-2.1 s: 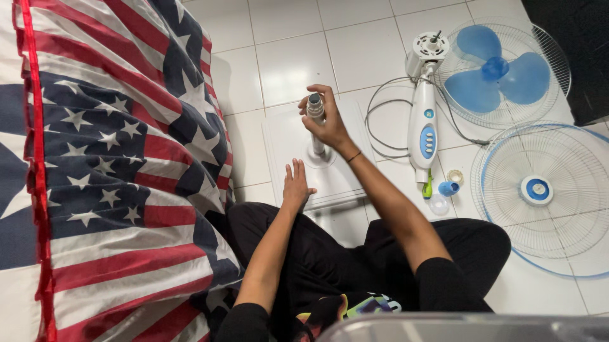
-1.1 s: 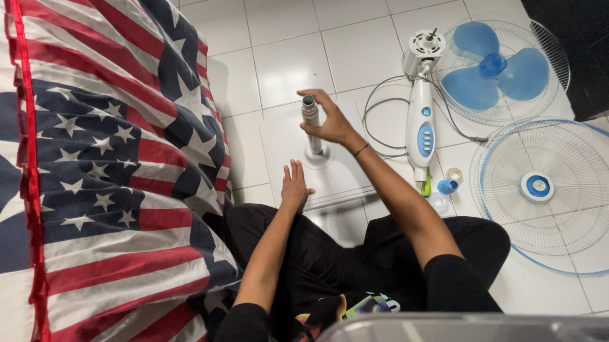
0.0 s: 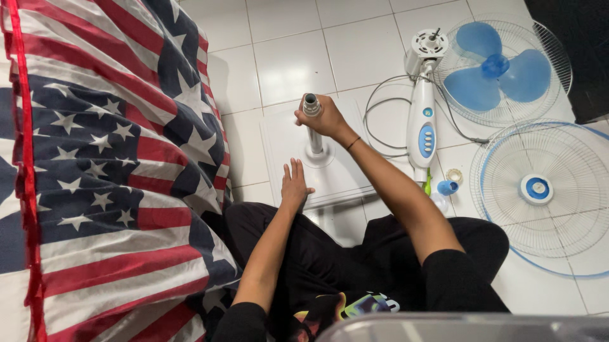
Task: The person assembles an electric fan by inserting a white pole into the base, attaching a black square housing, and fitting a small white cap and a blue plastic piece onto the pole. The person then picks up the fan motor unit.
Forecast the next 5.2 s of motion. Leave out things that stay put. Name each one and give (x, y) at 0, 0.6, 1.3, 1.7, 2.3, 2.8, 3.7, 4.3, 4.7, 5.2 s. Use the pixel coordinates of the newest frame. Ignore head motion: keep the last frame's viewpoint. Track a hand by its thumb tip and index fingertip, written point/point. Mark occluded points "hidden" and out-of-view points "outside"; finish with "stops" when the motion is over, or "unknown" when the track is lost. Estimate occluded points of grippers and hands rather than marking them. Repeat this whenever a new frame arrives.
white fan pole: (314, 129) (313, 126) (310, 116) (314, 127) (314, 128) (312, 126) (314, 120) (316, 125) (312, 116) (312, 120)
left hand: (314, 191)/(297, 160) (315, 192)/(297, 161) (316, 190)/(298, 160) (316, 191)/(299, 160) (317, 184)/(295, 155) (330, 117)/(308, 105) (329, 104)/(315, 100) (326, 102)/(320, 105) (321, 95)/(313, 105) (327, 103)/(313, 101)
right hand: (296, 114)/(302, 116) (299, 118)/(304, 89) (298, 100)/(311, 102) (306, 128)/(290, 99) (295, 132)/(298, 100) (347, 88)/(330, 82) (324, 202)/(334, 150) stops

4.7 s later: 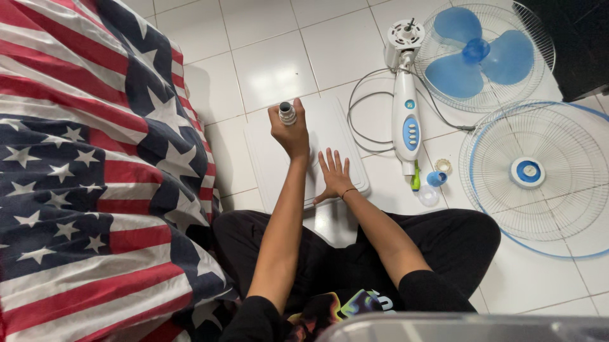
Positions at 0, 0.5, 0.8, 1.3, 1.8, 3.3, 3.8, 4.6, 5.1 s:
white fan pole: (290, 123) (289, 127) (288, 120) (292, 127) (296, 135) (290, 120) (292, 130) stops
left hand: (297, 101)/(291, 111) (303, 110)/(289, 108) (301, 102)/(295, 112) (310, 115)/(291, 110) (307, 119)/(299, 115) (301, 102)/(295, 110) (308, 128)/(296, 111) (287, 176)/(251, 185) (274, 177)/(255, 185)
right hand: (316, 206)/(322, 152) (316, 205)/(322, 152) (315, 205)/(323, 152) (316, 204)/(323, 152) (315, 205)/(322, 152) (315, 204)/(323, 151) (316, 197)/(325, 151) (344, 177)/(366, 160) (346, 171)/(368, 164)

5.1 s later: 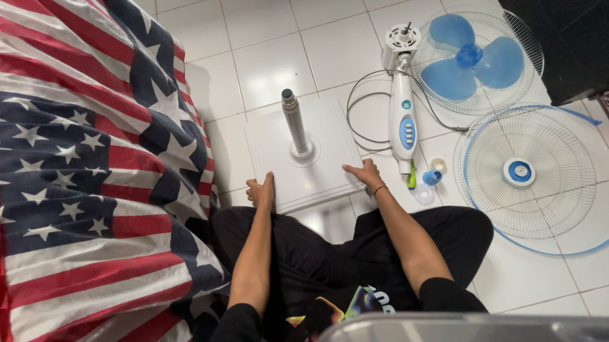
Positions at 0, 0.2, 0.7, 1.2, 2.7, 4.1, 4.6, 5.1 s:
white fan pole: (294, 122) (297, 118) (289, 82) (278, 56) (268, 57) (260, 47) (272, 45) (293, 118)
square fan base, white with black underside: (304, 155) (306, 154) (306, 150) (305, 147) (286, 134) (280, 105) (283, 107) (293, 116)
left hand: (273, 173)/(253, 180) (269, 170)/(255, 178) (263, 160)/(250, 168) (254, 149)/(235, 154) (305, 138)/(284, 116) (205, 123)/(203, 106) (217, 129)/(216, 116) (216, 112)/(219, 107)
right hand: (343, 167)/(365, 161) (345, 165)/(368, 163) (347, 155)/(369, 155) (354, 133)/(364, 143) (327, 118)/(346, 80) (336, 96)/(346, 78) (342, 98)/(349, 85) (357, 100)/(376, 92)

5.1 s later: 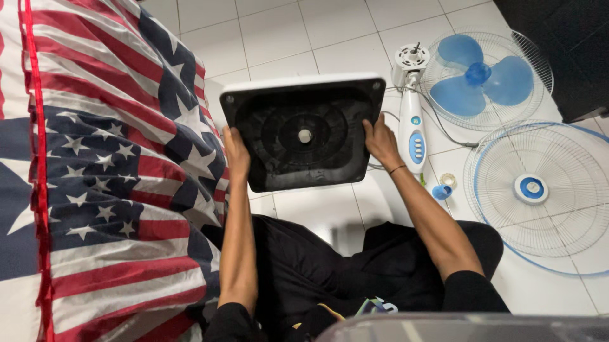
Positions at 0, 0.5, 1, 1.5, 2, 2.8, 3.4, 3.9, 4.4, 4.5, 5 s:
white fan pole: (304, 136) (309, 145) (306, 140) (301, 124) (298, 126) (295, 125) (292, 121) (296, 121) (293, 119) (293, 120) (290, 125)
square fan base, white with black underside: (304, 134) (309, 143) (309, 141) (304, 125) (301, 128) (298, 127) (294, 123) (296, 123) (293, 121) (293, 122) (291, 128)
translucent white plastic ring nut: hidden hidden hidden hidden hidden hidden (432, 210) (430, 206) (457, 189) (453, 164) (388, 137)
left hand: (234, 129)/(236, 125) (223, 117)/(225, 128) (221, 108)/(224, 121) (219, 92)/(219, 110) (223, 101)/(213, 106) (296, 137)/(291, 101) (297, 150)/(291, 103) (300, 150)/(295, 104) (299, 147)/(290, 102) (299, 148)/(290, 103) (297, 154)/(289, 105)
right hand: (365, 120)/(382, 112) (378, 106)/(390, 114) (374, 99)/(389, 113) (366, 82)/(382, 92) (363, 83)/(376, 92) (362, 83)/(375, 94) (431, 144)/(424, 149) (416, 214)/(425, 206) (445, 181)/(450, 180) (451, 170)/(447, 166) (399, 128)/(391, 129)

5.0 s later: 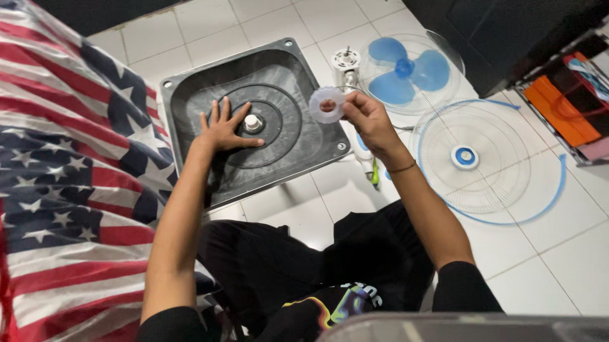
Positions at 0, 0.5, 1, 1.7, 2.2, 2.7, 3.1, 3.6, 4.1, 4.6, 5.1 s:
translucent white plastic ring nut: (327, 105) (253, 111) (246, 123) (246, 127) (251, 124) (252, 123) stops
left hand: (262, 147)/(248, 104) (263, 152)/(237, 105) (263, 155)/(231, 109) (260, 152)/(245, 115) (255, 141)/(250, 117) (256, 143)/(249, 114) (257, 142)/(248, 113) (254, 141)/(254, 112) (250, 136)/(253, 112) (246, 124)/(244, 105) (238, 115)/(237, 103)
right hand: (344, 104)/(338, 106) (260, 129)/(261, 113) (254, 139)/(245, 111) (252, 144)/(246, 114) (264, 140)/(254, 111) (266, 139)/(259, 114) (264, 137)/(257, 112) (264, 138)/(264, 116) (266, 137)/(257, 107) (267, 136)/(263, 113) (268, 136)/(258, 109)

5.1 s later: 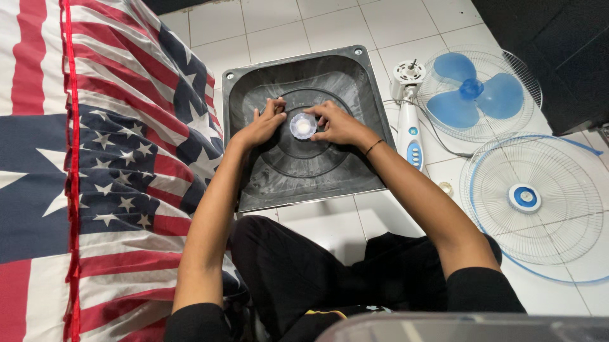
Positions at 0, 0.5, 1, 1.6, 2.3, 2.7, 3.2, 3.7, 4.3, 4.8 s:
left hand: (284, 116)/(284, 103) (290, 119)/(288, 105) (293, 122)/(290, 105) stops

